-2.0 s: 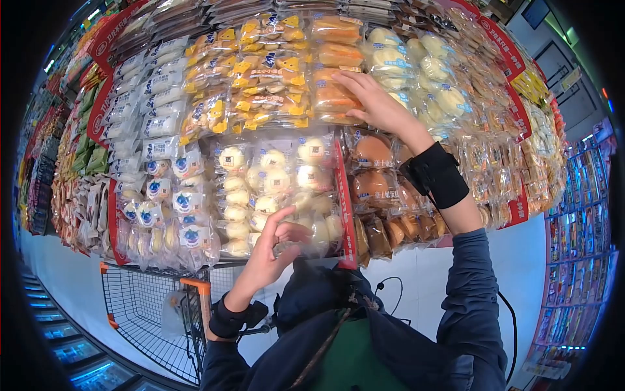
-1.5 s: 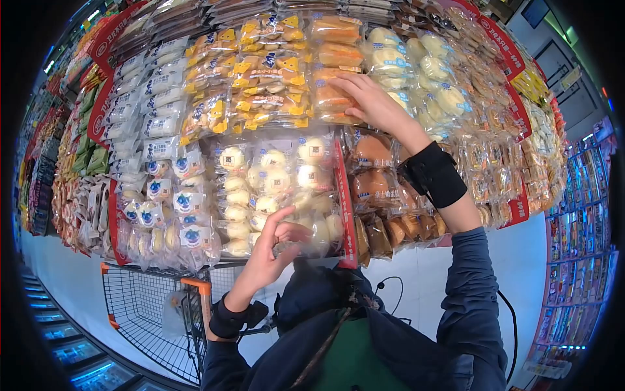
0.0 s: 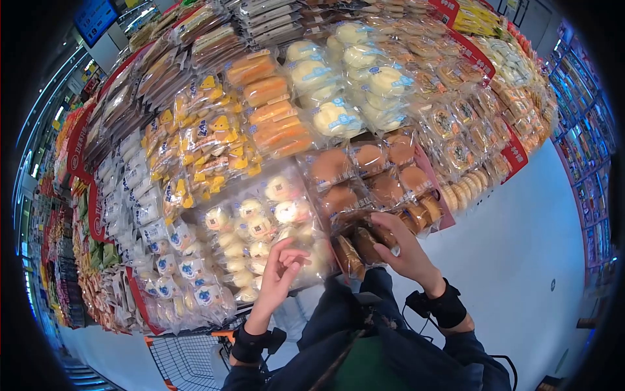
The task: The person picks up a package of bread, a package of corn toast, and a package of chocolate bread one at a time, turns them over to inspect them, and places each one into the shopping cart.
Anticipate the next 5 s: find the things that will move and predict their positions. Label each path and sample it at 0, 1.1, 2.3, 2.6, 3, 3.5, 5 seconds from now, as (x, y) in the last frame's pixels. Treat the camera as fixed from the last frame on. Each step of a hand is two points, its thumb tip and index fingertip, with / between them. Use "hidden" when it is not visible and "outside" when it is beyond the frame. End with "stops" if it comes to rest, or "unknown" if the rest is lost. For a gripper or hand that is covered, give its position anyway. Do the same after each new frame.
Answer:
shopping cart with orange corners: (192, 362) (192, 362) (218, 371) (218, 376) (228, 386) outside outside
left hand: (298, 263)/(293, 239) (373, 288)/(359, 271) outside outside outside outside outside
right hand: (377, 247)/(376, 219) (458, 251)/(455, 233) (409, 354)/(399, 355) (405, 368)/(395, 368) (384, 387)/(374, 389) outside (336, 382)/(329, 379)

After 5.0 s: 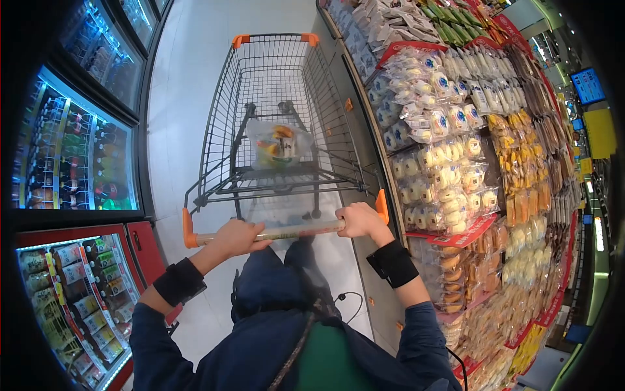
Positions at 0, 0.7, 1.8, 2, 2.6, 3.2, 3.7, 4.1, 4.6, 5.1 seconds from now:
shopping cart with orange corners: (276, 127) (297, 122) (291, 106) (291, 103) (288, 103) (283, 105) (278, 92) stops
small white bread package with blue print: hidden hidden hidden hidden hidden hidden (380, 80) (432, 84) (422, 83) (428, 87)
clear plastic bag of snacks: (277, 144) (277, 144) (285, 142) (286, 139) (279, 144) (289, 112) stops
left hand: (269, 243)/(254, 233) (308, 234)/(293, 227) (298, 145)/(301, 135) (302, 133)/(304, 129) (295, 130)/(294, 127) (309, 118)/(309, 116) (366, 66)/(357, 67) (412, 76)/(408, 78) (404, 76)/(400, 80) (409, 73)/(406, 76)
right hand: (343, 231)/(347, 223) (376, 213)/(376, 208) (372, 204)/(374, 196) (373, 203)/(374, 196) (375, 193)/(374, 184) (376, 175)/(381, 167) (411, 131)/(409, 118) (459, 89)/(445, 81) (447, 85)/(434, 81) (453, 90)/(443, 86)

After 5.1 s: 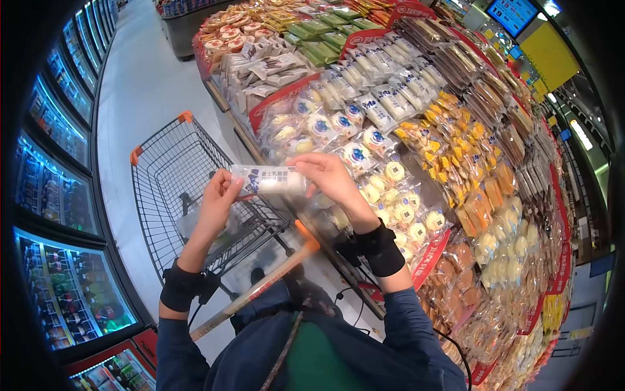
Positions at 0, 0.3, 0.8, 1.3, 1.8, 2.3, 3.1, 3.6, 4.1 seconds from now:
small white bread package with blue print: (269, 181) (304, 163) (434, 73) (427, 69) (426, 71) (426, 71) hidden hidden hidden
left hand: (240, 179)/(239, 184) (262, 175)/(264, 179) (254, 189)/(258, 191) (242, 199)/(246, 199) (245, 203)/(248, 203) (197, 229)/(200, 227) (130, 267)/(132, 263) (133, 267)/(135, 264) (147, 249)/(149, 247)
right hand: (298, 166)/(289, 165) (334, 149)/(326, 147) (452, 81)/(448, 79) (440, 82)/(439, 80) (440, 63)/(440, 62) (257, 149)/(251, 142) (176, 213)/(178, 210) (193, 219)/(195, 217) (205, 222)/(205, 221)

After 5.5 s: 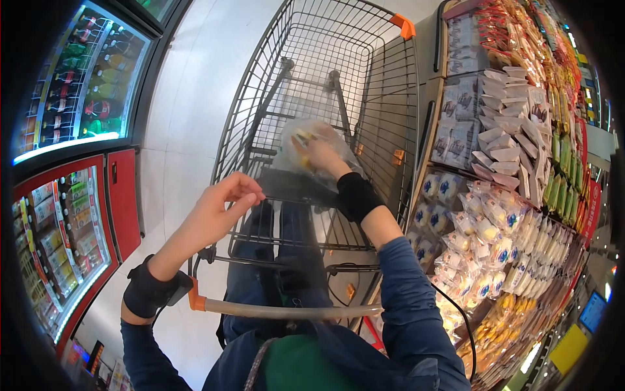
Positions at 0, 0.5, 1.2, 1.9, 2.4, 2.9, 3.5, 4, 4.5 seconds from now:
yellow-green corn toast package: (304, 154) (341, 162) (336, 279) (323, 269) (316, 264) (312, 248) (361, 271) (374, 278) (350, 276)
clear plastic bag of snacks: (311, 150) (313, 182) hidden hidden hidden hidden hidden hidden hidden
left hand: (255, 196)/(258, 192) (259, 216)/(263, 211) (249, 298)/(260, 253) (274, 321)/(278, 266) (270, 313)/(273, 258) (263, 298)/(261, 244) (313, 340)/(341, 362) (271, 359)/(261, 338) (293, 339)/(294, 273)
right hand: (306, 152)/(309, 150) (363, 161)/(370, 165) (436, 285)/(428, 291) (370, 307)/(366, 271) (342, 315)/(359, 275) (339, 296)/(361, 258) (322, 355)/(361, 298) (390, 351)/(404, 286) (345, 356)/(365, 300)

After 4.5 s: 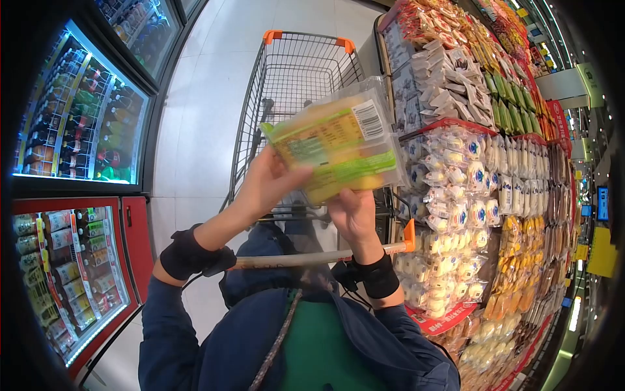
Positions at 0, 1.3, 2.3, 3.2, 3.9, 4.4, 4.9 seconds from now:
yellow-green corn toast package: (334, 144) (324, 159) (323, 167) (330, 180) (344, 177) (388, 201) (402, 223)
left hand: (308, 171)/(302, 138) (296, 165)/(291, 134) (307, 205)/(326, 198) (298, 190)/(295, 155) (311, 188)/(302, 154) (359, 215)/(355, 181) (376, 236)/(372, 203)
right hand: (348, 190)/(347, 152) (349, 193)/(354, 155) (339, 185)/(336, 159) (347, 201)/(345, 169) (356, 204)/(357, 172) (401, 222)/(406, 195) (414, 243)/(417, 227)

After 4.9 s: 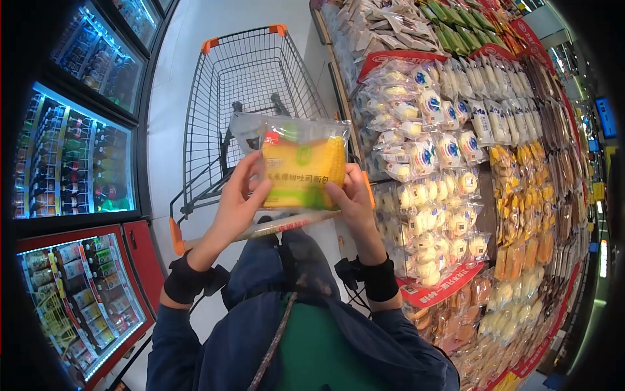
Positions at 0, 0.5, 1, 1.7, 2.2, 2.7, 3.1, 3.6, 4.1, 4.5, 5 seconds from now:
yellow-green corn toast package: (304, 164) (291, 217) (358, 328) outside outside outside outside outside outside outside outside
left hand: (269, 183)/(262, 152) (249, 234)/(253, 189) (323, 332)/(348, 304) outside outside outside outside outside outside outside outside
right hand: (327, 186)/(331, 168) (312, 235)/(320, 225) (358, 344)/(367, 335) outside outside outside outside outside outside outside outside

